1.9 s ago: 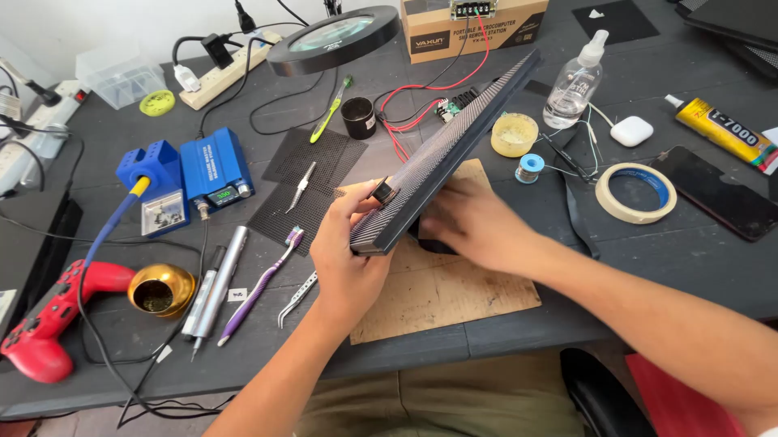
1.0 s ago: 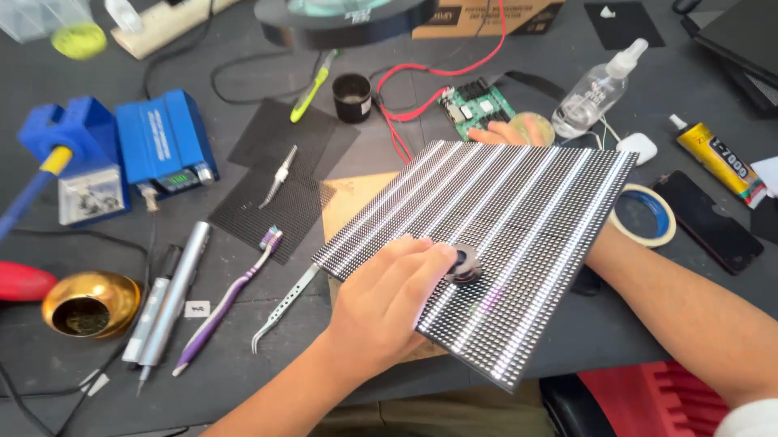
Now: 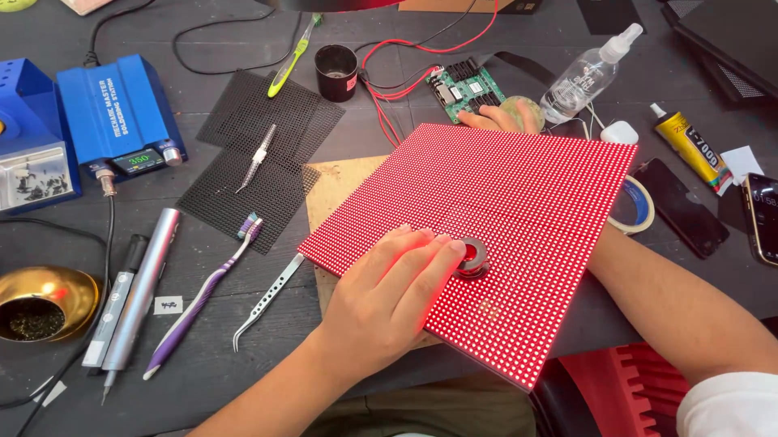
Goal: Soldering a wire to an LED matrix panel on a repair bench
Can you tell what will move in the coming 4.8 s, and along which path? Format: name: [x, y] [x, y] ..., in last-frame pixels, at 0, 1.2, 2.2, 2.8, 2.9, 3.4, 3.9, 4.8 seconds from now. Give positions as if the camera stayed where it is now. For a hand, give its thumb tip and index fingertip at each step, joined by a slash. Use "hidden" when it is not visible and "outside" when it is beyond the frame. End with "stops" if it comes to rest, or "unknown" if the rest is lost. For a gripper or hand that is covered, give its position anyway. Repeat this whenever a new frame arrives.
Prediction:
square LED matrix panel: [480, 227] [478, 228] [477, 229] [476, 230] [478, 229] [483, 211] [472, 164] [476, 144]
small black magnifying loupe: [469, 257] [469, 258] [469, 258] [466, 260] [466, 260] [452, 238] [410, 205] [403, 205]
black flat ribbon cable: [525, 64] [525, 64] [525, 64] [525, 64] [525, 64] [537, 71] [584, 229] [606, 247]
left hand: [443, 272]/[456, 245] [458, 321]/[457, 249] [435, 260]/[452, 249] [430, 257]/[450, 248] [430, 259]/[452, 250] [457, 291]/[434, 230] [405, 249]/[395, 198] [426, 242]/[392, 200]
right hand: [469, 152]/[458, 128] [464, 158]/[459, 120] [467, 149]/[462, 116] [466, 148]/[462, 116] [470, 152]/[464, 118] [495, 182]/[490, 155] [409, 215]/[415, 196] [425, 233]/[428, 225]

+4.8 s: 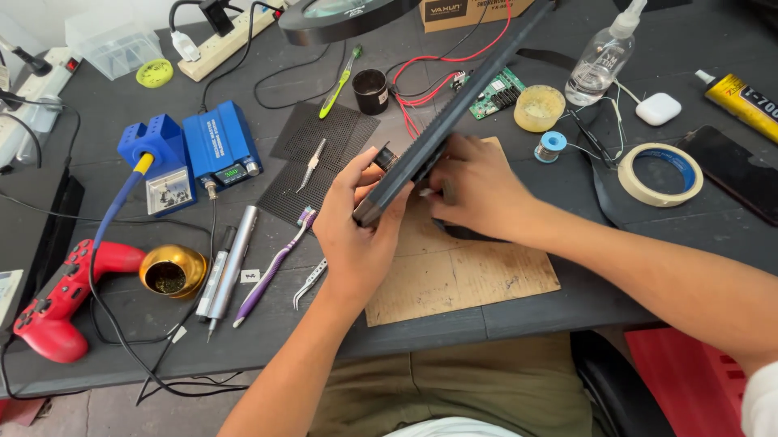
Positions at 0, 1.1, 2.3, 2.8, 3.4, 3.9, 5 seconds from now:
square LED matrix panel: [450, 115] [438, 232] [435, 222] stops
small black magnifying loupe: [384, 159] [413, 257] [382, 253] [382, 253] [386, 262] [388, 275] hidden
black flat ribbon cable: [604, 200] hidden [524, 228] stops
left hand: [403, 185]/[373, 154] [388, 254]/[408, 248] [366, 315]/[351, 286] [368, 321]/[354, 293] [366, 319]/[355, 292] [362, 318]/[356, 293] [280, 273]/[275, 265]
right hand: [433, 200]/[435, 194] [524, 199]/[516, 170] [464, 238]/[449, 204] [385, 272]/[369, 263] [379, 283]/[375, 281] [378, 288]/[381, 281] [390, 285]/[371, 270]

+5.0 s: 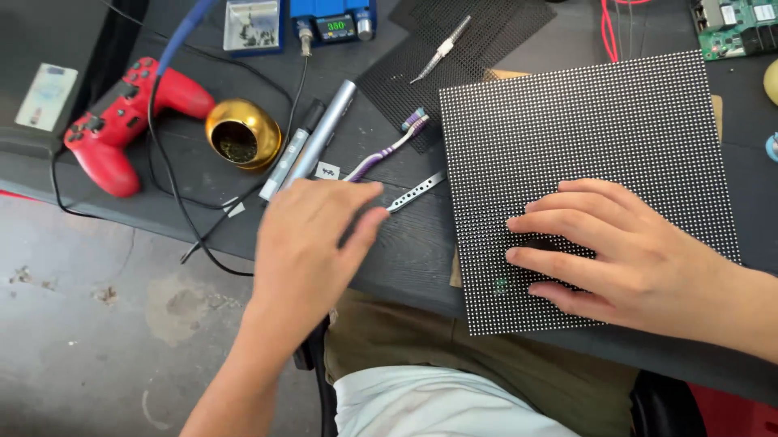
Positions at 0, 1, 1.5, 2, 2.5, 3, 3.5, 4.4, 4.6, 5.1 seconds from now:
small black magnifying loupe: hidden [521, 237] [523, 235] [527, 233] hidden hidden hidden [535, 216] [535, 217] [535, 223]
curved perforated metal tweezers: [413, 193] [446, 295] [461, 307] [465, 304] [467, 301] [467, 294] [471, 291] [466, 274] stops
left hand: [384, 211]/[381, 198] [468, 281]/[465, 262] [485, 273]/[481, 257] [491, 273]/[488, 256] [493, 272]/[486, 254] [489, 266]/[485, 254] [491, 271]/[484, 254] [494, 265]/[488, 250] stops
right hand: [530, 286]/[513, 257] [507, 268]/[506, 262] [514, 259]/[513, 261] [520, 255]/[515, 260] [519, 264]/[516, 267] [505, 267]/[504, 264] [521, 265]/[521, 262] [528, 244]/[517, 234] [528, 243]/[516, 235] [528, 249]/[511, 247]

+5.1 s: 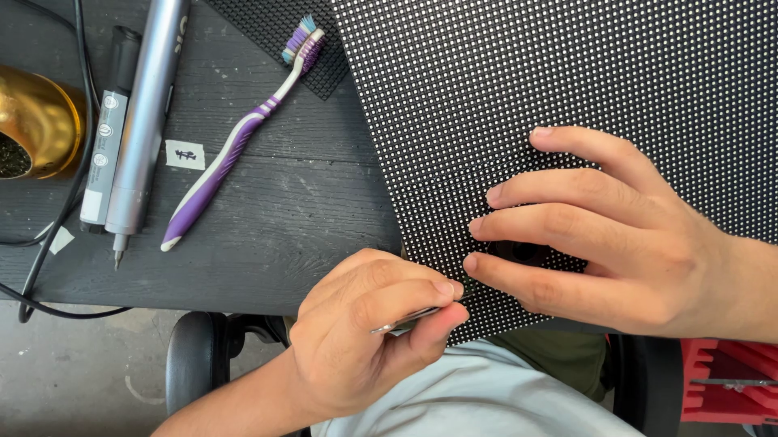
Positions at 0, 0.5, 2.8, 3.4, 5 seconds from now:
small black magnifying loupe: [520, 250] [521, 251] [509, 228] stops
curved perforated metal tweezers: [413, 318] [416, 318] [283, 145] stops
blue spool of solder wire: hidden hidden [728, 5] hidden outside
right hand: [510, 283]/[479, 268] [504, 280]/[481, 265] [679, 38]/outside [641, 261]/outside [647, 213]/[737, 140]

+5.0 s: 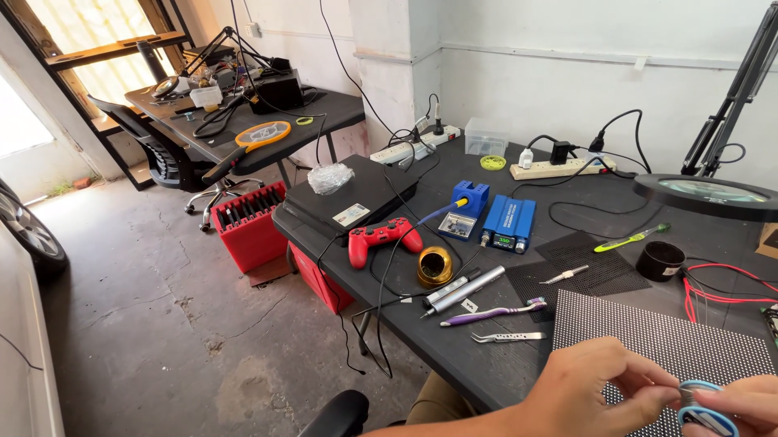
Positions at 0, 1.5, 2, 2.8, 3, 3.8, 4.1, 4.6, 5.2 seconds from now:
blue spool of solder wire: [705, 409] [699, 429] [708, 418] [701, 416] [694, 417] [629, 406] [620, 400] [601, 406] [587, 409]
blue and yellow soldering iron: [447, 209] [447, 209] [447, 209] [449, 199] [438, 210] [458, 261] [496, 295] [492, 328] [507, 341]
left hand: [671, 395]/[671, 384] [665, 413]/[651, 405] [480, 229]/[483, 232] [452, 196]/[457, 197] [445, 206]/[448, 198] [438, 250]/[458, 252] [495, 285]/[499, 287] [505, 320]/[505, 318] [512, 327]/[513, 326]
right hand: [684, 431]/[704, 390] outside/[701, 415] [694, 433]/[721, 393] [687, 433]/[708, 398] [678, 433]/[702, 392] [624, 415]/[624, 393] [614, 404]/[619, 383] [594, 414]/[601, 399] [575, 419]/[586, 403]

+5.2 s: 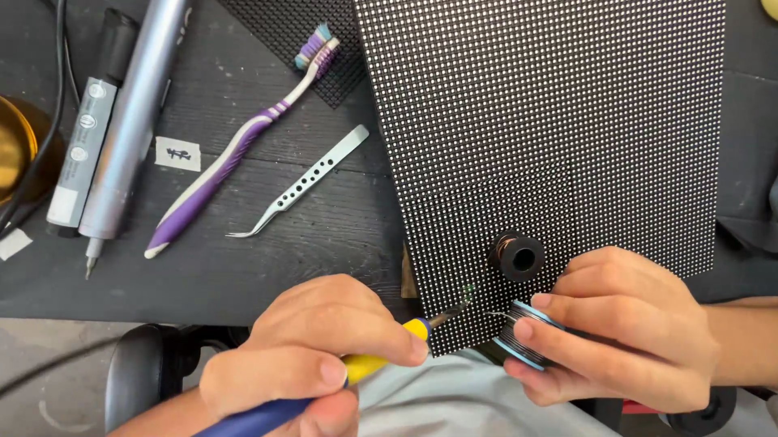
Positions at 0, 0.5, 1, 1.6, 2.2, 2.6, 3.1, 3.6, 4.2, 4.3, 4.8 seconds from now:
blue spool of solder wire: [530, 336] [543, 357] [578, 366] [546, 333] [545, 320] stops
blue and yellow soldering iron: [334, 376] [479, 314] [471, 314] [349, 346] [421, 324] [427, 321] stops
left hand: [330, 409]/[329, 378] [501, 374]/[484, 360] [482, 367]/[486, 325] [342, 375]/[331, 340] [396, 366]/[391, 354] [402, 355]/[394, 348] [406, 348]/[395, 347] [405, 347]/[400, 348] [404, 351]/[403, 347] [405, 350]/[407, 344] [407, 357]/[403, 344]
right hand: [515, 369]/[527, 326] [543, 390]/[549, 345] [569, 398]/[559, 353] [532, 359]/[532, 316] [532, 351]/[532, 304] [530, 347]/[533, 302] [527, 345]/[530, 301] stops

